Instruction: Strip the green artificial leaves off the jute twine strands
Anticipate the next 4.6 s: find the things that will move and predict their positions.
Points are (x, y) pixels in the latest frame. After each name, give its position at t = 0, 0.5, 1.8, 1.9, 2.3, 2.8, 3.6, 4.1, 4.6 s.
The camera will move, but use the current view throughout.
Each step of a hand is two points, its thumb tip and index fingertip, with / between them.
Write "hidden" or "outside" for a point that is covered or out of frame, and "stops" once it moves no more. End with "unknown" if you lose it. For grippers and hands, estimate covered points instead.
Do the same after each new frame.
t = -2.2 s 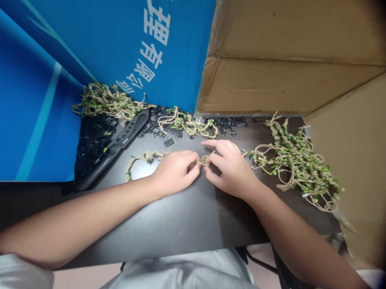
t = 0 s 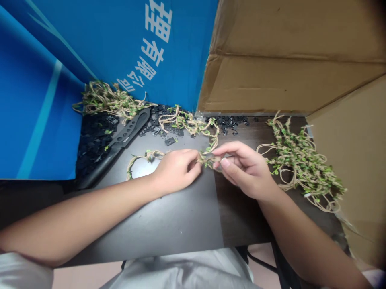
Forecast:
left hand: (199, 164)/(194, 169) (198, 164)/(193, 169) (199, 169)/(199, 169) (198, 167)/(201, 168) (202, 164)/(203, 166) (202, 166)/(201, 168) stops
right hand: (222, 165)/(214, 155) (246, 165)/(230, 140) (209, 161)/(207, 164) (210, 162)/(208, 165) (211, 166)/(208, 169) (211, 169)/(208, 171) (213, 169)/(209, 168) (212, 168)/(206, 167) (208, 168)/(207, 169)

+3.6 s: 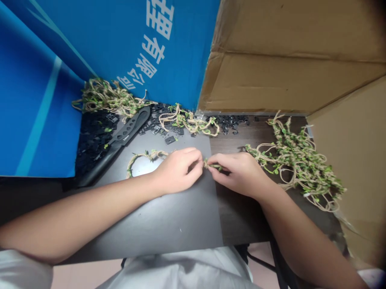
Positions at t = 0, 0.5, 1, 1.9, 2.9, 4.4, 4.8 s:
right hand: (213, 169)/(209, 167) (212, 167)/(206, 167) (208, 167)/(207, 168) (210, 168)/(205, 171) (207, 169)/(206, 173) (209, 170)/(208, 173) (212, 159)/(211, 158)

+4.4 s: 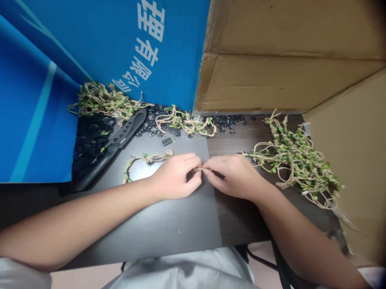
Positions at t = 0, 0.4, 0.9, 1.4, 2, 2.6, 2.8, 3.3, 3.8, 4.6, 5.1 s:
jute twine strand with green leaves: (200, 169) (203, 162) (201, 164) (203, 158) (202, 156) (199, 164) (200, 164) (198, 164) (196, 166) (200, 162) (199, 163)
left hand: (199, 172)/(197, 175) (203, 167)/(200, 173) (199, 169)/(201, 174) (202, 163)/(207, 167) (201, 162)/(209, 162) (198, 171)/(200, 172) (200, 169)/(199, 172) (196, 168)/(199, 168) (194, 168)/(196, 168) (198, 165)/(199, 163) (197, 164)/(198, 164)
right hand: (207, 171)/(206, 173) (208, 160)/(208, 158) (210, 162)/(205, 160) (207, 161)/(204, 162) (201, 169)/(202, 169) (205, 169)/(209, 173) (204, 166)/(206, 163) (203, 167)/(206, 167) (203, 168)/(204, 169) (206, 161)/(204, 164) (211, 161)/(206, 161)

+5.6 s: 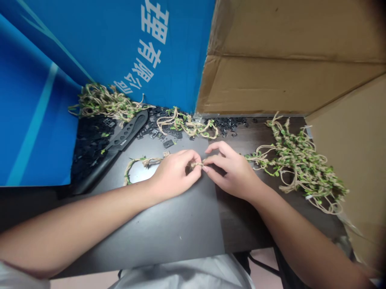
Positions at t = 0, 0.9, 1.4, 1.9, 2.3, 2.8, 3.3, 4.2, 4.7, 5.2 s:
jute twine strand with green leaves: (200, 165) (201, 163) (205, 158) (203, 156) (200, 160) stops
left hand: (197, 167)/(198, 167) (203, 166)/(200, 167) (207, 164)/(203, 168) (204, 157)/(201, 161) (201, 165)/(201, 164) (196, 165)/(198, 163) stops
right hand: (206, 168)/(205, 168) (210, 164)/(207, 166) (212, 161)/(210, 164) (211, 161)/(207, 160) (209, 162)/(208, 164) (206, 168)/(207, 170) (207, 165)/(207, 166) (209, 169)/(209, 169) (210, 170)/(211, 170) (210, 168)/(209, 167)

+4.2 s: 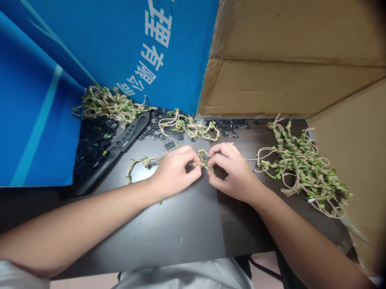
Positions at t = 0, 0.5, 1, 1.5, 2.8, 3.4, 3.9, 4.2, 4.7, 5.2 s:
right hand: (211, 171)/(211, 171) (211, 172)/(213, 172) (211, 170)/(211, 169) (206, 172)/(209, 165) (210, 176)/(213, 176) (244, 176)/(212, 158) (241, 172)/(214, 152) (239, 160)/(217, 150) (235, 147)/(231, 143) (211, 168)/(202, 168)

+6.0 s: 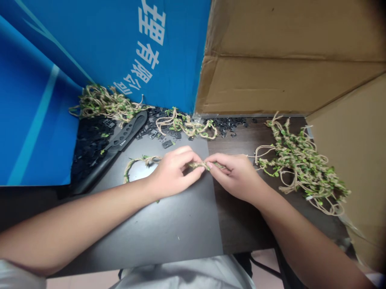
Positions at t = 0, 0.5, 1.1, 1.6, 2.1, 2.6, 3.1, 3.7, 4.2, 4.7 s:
jute twine strand with green leaves: (203, 165) (203, 165) (201, 166) (202, 165) (203, 168) (201, 175) (200, 173) (199, 174) (197, 174) (198, 163)
left hand: (201, 168)/(201, 168) (200, 166)/(198, 170) (197, 168)/(199, 167) (198, 166)/(199, 167) (201, 170)/(201, 169) (196, 173)/(200, 175) (197, 177)/(200, 174) (198, 177)/(198, 176) (197, 176)/(194, 177) (199, 171)/(199, 160)
right hand: (209, 166)/(204, 168) (210, 171)/(207, 170) (208, 171)/(203, 171) (206, 167)/(205, 170) (207, 172)/(208, 173) (207, 178)/(206, 181) (205, 175)/(205, 180) (203, 174)/(203, 181) (204, 177)/(202, 180) (210, 164)/(210, 166)

